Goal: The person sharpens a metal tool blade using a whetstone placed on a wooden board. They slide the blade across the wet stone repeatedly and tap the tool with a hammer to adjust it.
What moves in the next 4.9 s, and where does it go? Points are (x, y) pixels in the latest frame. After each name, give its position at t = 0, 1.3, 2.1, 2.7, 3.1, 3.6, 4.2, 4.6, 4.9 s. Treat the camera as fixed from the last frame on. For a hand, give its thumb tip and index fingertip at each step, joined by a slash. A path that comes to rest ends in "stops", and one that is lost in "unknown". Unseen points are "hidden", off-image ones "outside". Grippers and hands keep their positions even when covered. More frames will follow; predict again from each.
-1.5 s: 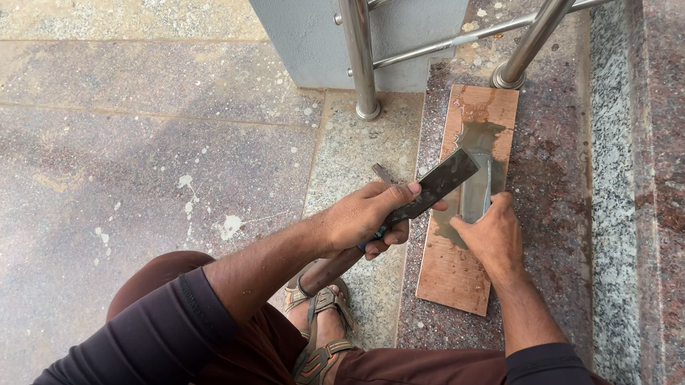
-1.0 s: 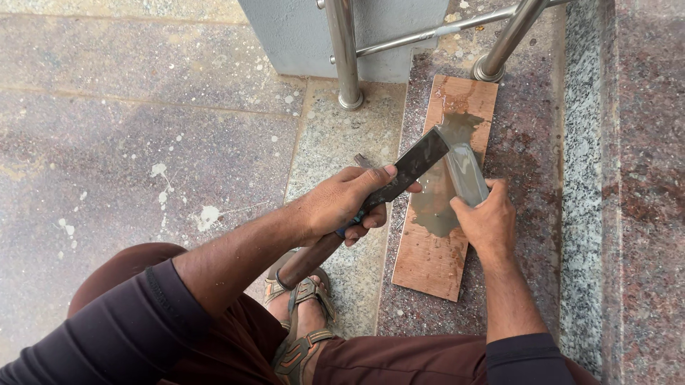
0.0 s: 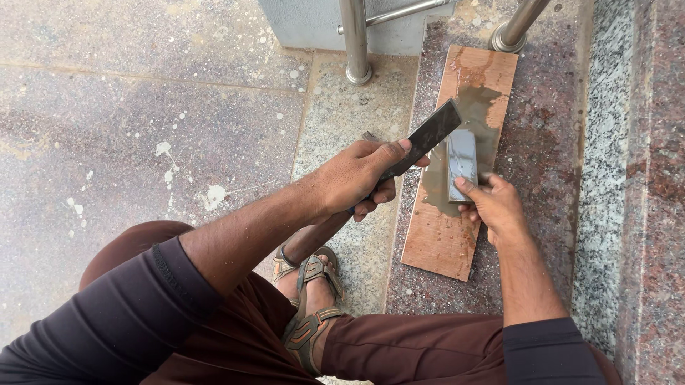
wide steel chisel with wooden handle: (375, 184) (374, 189) (370, 181) (371, 183) (368, 179) (392, 170) (426, 181) (400, 169) (410, 136)
left hand: (404, 141)/(422, 166) (406, 149)/(417, 173) (402, 140)/(415, 161) (414, 146)/(414, 164) (410, 143)/(411, 160) (431, 177)/(421, 149) (460, 192)/(451, 150) (440, 179)/(449, 151) (447, 155)/(458, 135)
right hand: (462, 182)/(466, 179) (456, 174)/(476, 162) (436, 151)/(471, 117) (439, 161)/(493, 124) (443, 189)/(462, 140) (498, 181)/(492, 163) (492, 165)/(504, 148) (435, 208)/(466, 164) (407, 199)/(458, 150)

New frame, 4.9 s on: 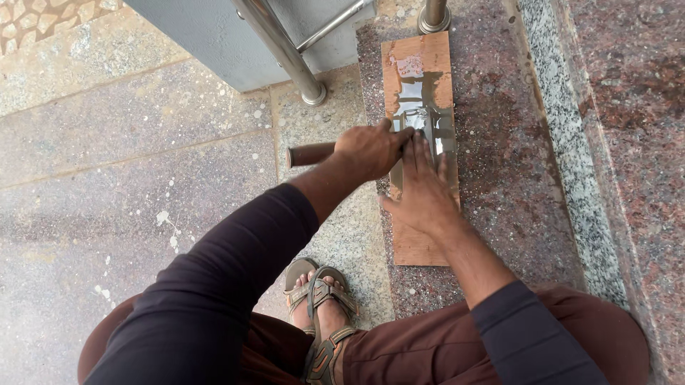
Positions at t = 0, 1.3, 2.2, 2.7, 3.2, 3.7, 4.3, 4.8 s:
wide steel chisel with wooden handle: (364, 148) (366, 106) (366, 133) (362, 130) (354, 118) (354, 135) (361, 125) (358, 119)
left hand: (403, 156)/(410, 131) (405, 142)/(400, 135) (400, 154)/(389, 143) (401, 154)/(402, 144) (396, 147)/(400, 131) (395, 150)/(401, 134) (404, 151)/(414, 139) (401, 139)/(408, 123)
right hand: (381, 208)/(414, 146) (362, 193)/(409, 125) (359, 208)/(408, 142) (361, 213)/(404, 149) (363, 195)/(400, 137) (363, 200)/(399, 137) (366, 202)/(413, 138) (370, 187)/(410, 125)

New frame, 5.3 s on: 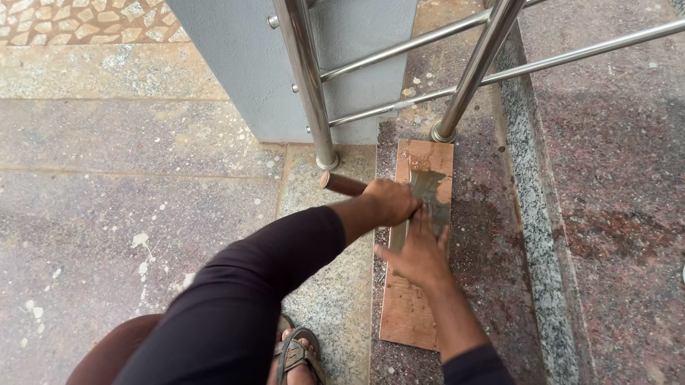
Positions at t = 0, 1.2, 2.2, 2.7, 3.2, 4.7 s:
wide steel chisel with wooden handle: (375, 194) (365, 241) (361, 234) (355, 256) (361, 252) (360, 261)
left hand: (405, 221)/(395, 213) (402, 256)/(411, 238) (408, 250)/(417, 233) (399, 246)/(408, 227) (404, 258)/(416, 232) (405, 252)/(417, 235)
right hand: (368, 256)/(414, 209) (394, 286)/(421, 240) (384, 300)/(424, 242) (380, 302)/(415, 237) (386, 302)/(418, 238) (378, 302)/(422, 246)

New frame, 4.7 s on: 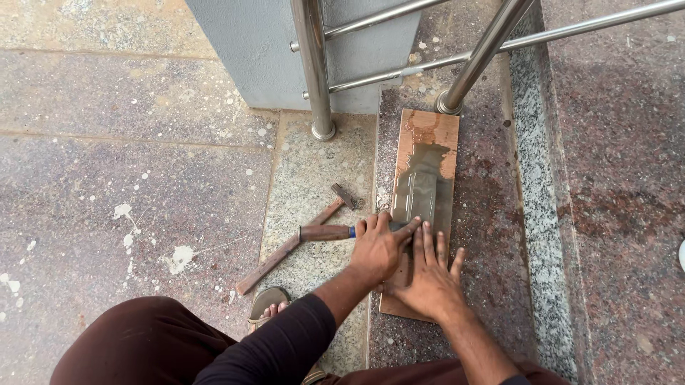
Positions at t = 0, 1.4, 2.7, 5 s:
wide steel chisel with wooden handle: (364, 231) (375, 191) (374, 218) (388, 200)
left hand: (410, 223)/(421, 207) (412, 213)/(424, 199) (411, 233)/(421, 209) (424, 209)/(433, 190)
right hand: (381, 271)/(424, 218) (386, 262)/(427, 208) (393, 271)/(428, 211) (410, 241)/(440, 194)

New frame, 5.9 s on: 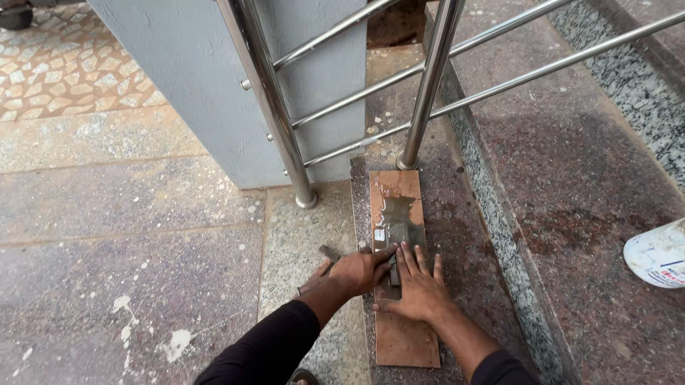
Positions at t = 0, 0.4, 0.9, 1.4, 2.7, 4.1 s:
wide steel chisel with wooden handle: (353, 271) (351, 267) (341, 294) (354, 287) (346, 282) (343, 256)
left hand: (389, 275)/(394, 253) (390, 275)/(394, 252) (387, 284)/(396, 261) (375, 265)/(379, 256) (381, 284)/(385, 259) (384, 272)/(391, 258)
right hand: (373, 319)/(402, 252) (371, 319)/(401, 254) (367, 333)/(395, 262) (411, 264)/(421, 240) (404, 285)/(406, 273) (347, 320)/(387, 264)

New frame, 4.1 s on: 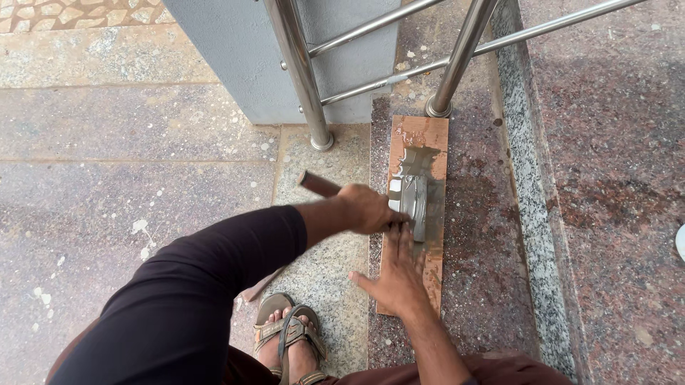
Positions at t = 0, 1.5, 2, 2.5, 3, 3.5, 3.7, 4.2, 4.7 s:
wide steel chisel with wooden handle: (358, 201) (365, 183) (355, 183) (350, 154) (356, 222) (357, 226) (360, 204) (357, 234) (351, 230)
left hand: (399, 221)/(408, 208) (396, 208)/(406, 200) (393, 209)/(409, 198) (392, 182)/(402, 167) (371, 226)/(400, 212) (392, 231)/(402, 208) (400, 227)/(411, 203) (399, 230)/(413, 208) (397, 239)/(410, 217)
right hand: (356, 264)/(403, 213) (358, 254)/(402, 201) (355, 262)/(398, 206) (359, 217)/(391, 169) (427, 262)/(446, 228) (388, 271)/(418, 217) (378, 272)/(417, 213) (384, 284)/(419, 220) (373, 284)/(409, 216)

